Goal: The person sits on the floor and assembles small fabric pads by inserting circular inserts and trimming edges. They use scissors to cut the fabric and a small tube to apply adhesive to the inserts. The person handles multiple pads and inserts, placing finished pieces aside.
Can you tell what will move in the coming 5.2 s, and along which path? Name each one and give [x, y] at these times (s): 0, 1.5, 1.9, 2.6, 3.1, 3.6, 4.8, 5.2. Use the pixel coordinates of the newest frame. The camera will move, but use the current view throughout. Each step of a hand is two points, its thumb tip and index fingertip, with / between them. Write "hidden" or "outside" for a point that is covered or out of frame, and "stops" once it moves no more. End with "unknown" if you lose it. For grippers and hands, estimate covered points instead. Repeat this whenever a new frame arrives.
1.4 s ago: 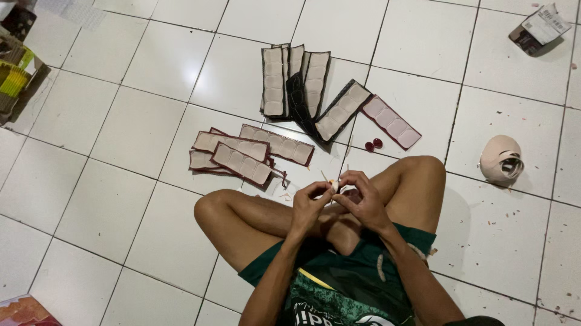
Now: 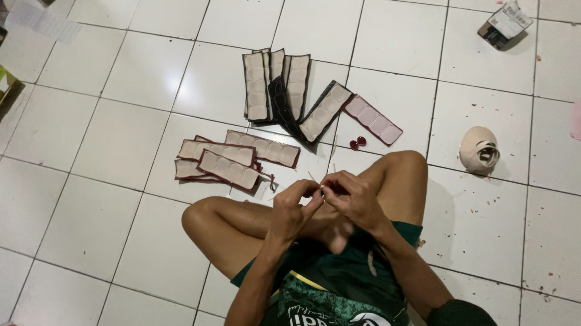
small maroon and yellow fabric pad: [321, 191] [340, 187] [333, 187] [340, 179] [340, 189] [329, 179] stops
left hand: [320, 191]/[317, 186] [339, 192]/[337, 186] [329, 185]/[326, 185] [337, 189]/[336, 169] [336, 197]/[334, 189] [329, 190]/[318, 167] [330, 189]/[325, 173] [326, 186]/[324, 175]
right hand: [326, 189]/[326, 181] [345, 189]/[344, 179] [335, 196]/[334, 181] [342, 187]/[343, 172] [344, 190]/[342, 183] [340, 185]/[334, 180] [342, 180]/[336, 176] [340, 187]/[340, 171]

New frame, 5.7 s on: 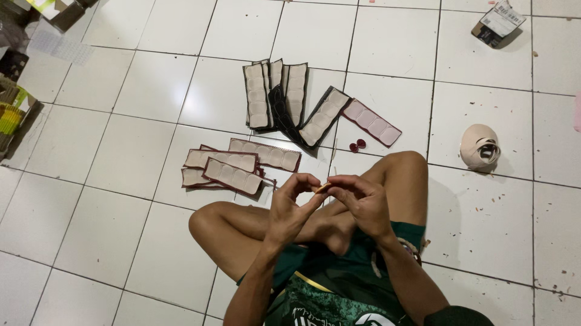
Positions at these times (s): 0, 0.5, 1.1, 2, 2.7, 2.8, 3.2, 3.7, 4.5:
small maroon and yellow fabric pad: [323, 188] [324, 190] [319, 199] [326, 194] [318, 178] [326, 176] [325, 183] [326, 190] [327, 191]
left hand: [326, 194]/[319, 181] [322, 195]/[309, 167] [318, 200]/[312, 185] [322, 196]/[314, 179] [306, 178]/[307, 171] [324, 185]/[321, 178] [321, 187]/[322, 180] [319, 192]/[317, 182] [320, 197]/[319, 187]
right hand: [333, 191]/[330, 179] [334, 193]/[332, 187] [329, 201]/[326, 193] [335, 196]/[334, 190] [325, 190]/[324, 173] [330, 177]/[326, 168] [328, 190]/[331, 176] [326, 195]/[340, 193] [330, 192]/[330, 189]

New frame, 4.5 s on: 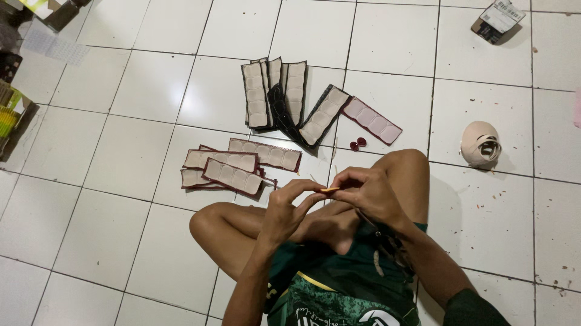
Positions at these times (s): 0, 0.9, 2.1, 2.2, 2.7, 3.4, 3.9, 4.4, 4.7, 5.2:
small maroon and yellow fabric pad: [330, 191] [321, 195] [323, 188] [325, 185] [326, 188] [320, 184] [313, 177] [309, 171] [317, 180] [314, 186]
left hand: [322, 197]/[321, 187] [319, 194]/[315, 187] [315, 182]/[317, 177] [320, 189]/[316, 173] [321, 192]/[314, 173] [316, 187]/[315, 182] [306, 183]/[301, 165] [294, 176]/[298, 169] [305, 183]/[304, 177] [306, 188]/[305, 182]
right hand: [332, 192]/[332, 188] [332, 195]/[326, 187] [331, 185]/[330, 182] [333, 183]/[329, 180] [326, 181]/[322, 179] [326, 184]/[322, 180] [321, 183]/[318, 170] [316, 182]/[312, 164] [321, 186]/[315, 171] [321, 189]/[321, 183]

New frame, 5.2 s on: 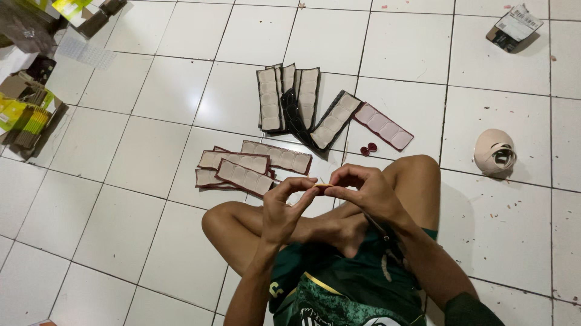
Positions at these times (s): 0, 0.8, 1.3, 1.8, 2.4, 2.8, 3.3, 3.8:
small maroon and yellow fabric pad: [322, 187] [324, 185] [320, 182] [318, 170] [326, 181] [317, 164] [328, 161] [336, 167]
scissors with wrapped handles: [386, 237] [386, 237] [386, 237] [386, 237] [386, 237] [387, 239] [374, 220] [361, 213]
left hand: [315, 189]/[314, 183] [323, 189]/[323, 183] [320, 184]/[322, 181] [312, 179]/[318, 173] [311, 187]/[315, 176] [310, 172]/[311, 162] [322, 172]/[325, 165] [330, 179]/[331, 172]
right hand: [330, 191]/[330, 185] [335, 187]/[330, 181] [332, 179]/[329, 176] [338, 181]/[338, 171] [336, 179]/[332, 176] [383, 252]/[388, 233] [376, 233]/[365, 229] [365, 225]/[355, 225]

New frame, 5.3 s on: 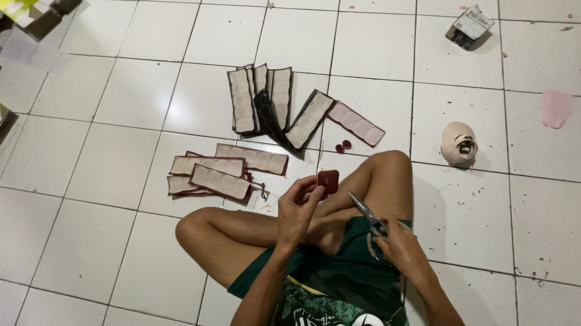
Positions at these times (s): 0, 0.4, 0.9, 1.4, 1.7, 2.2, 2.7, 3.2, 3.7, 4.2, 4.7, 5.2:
small maroon and yellow fabric pad: [328, 182] [331, 201] [325, 183] [321, 169] [321, 173] [322, 176] [316, 177] [316, 180] [317, 187] [315, 176] [308, 173] [310, 172]
scissors with wrapped handles: [374, 222] [388, 220] stops
left hand: [321, 189]/[321, 177] [332, 206]/[333, 197] [310, 174]/[317, 176] [320, 177]/[317, 167] [313, 179]/[312, 177] [310, 186]/[307, 169] [309, 186]/[297, 171] [310, 184]/[292, 175] [312, 183]/[296, 159] [312, 184]/[312, 180] [307, 180]/[304, 177] [310, 179]/[303, 176]
right hand: [373, 236]/[382, 216] [340, 197]/[335, 195] [336, 179]/[330, 177] [332, 171]/[326, 168] [333, 175]/[327, 174] [332, 186]/[332, 177] [331, 182]/[330, 173] [328, 183]/[332, 168] [323, 191]/[319, 187] [324, 183]/[318, 180] [316, 181]/[316, 173] [317, 184]/[316, 176]

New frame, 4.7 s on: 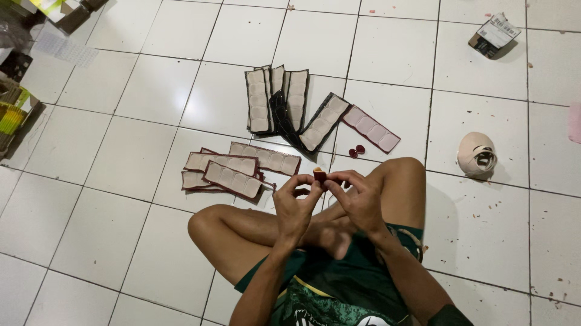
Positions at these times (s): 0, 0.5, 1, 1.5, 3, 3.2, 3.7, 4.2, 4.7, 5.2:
small maroon and yellow fabric pad: [320, 177] [322, 176] [322, 176] [327, 174] [332, 196] [331, 192] [329, 178] [326, 181] [321, 178] [321, 175]
left hand: [319, 183]/[316, 180] [321, 183]/[315, 179] [321, 185]/[316, 180] [328, 190]/[324, 177] [321, 199]/[326, 187] [326, 200]/[328, 190] [326, 189]/[326, 182] [322, 189]/[320, 184] [321, 185]/[317, 181] [321, 183]/[316, 177]
right hand: [328, 185]/[328, 176] [329, 188]/[328, 179] [330, 185]/[327, 178] [335, 183]/[333, 176] [337, 187]/[334, 176] [335, 193]/[331, 182] [334, 185]/[344, 176] [330, 186]/[328, 177] stops

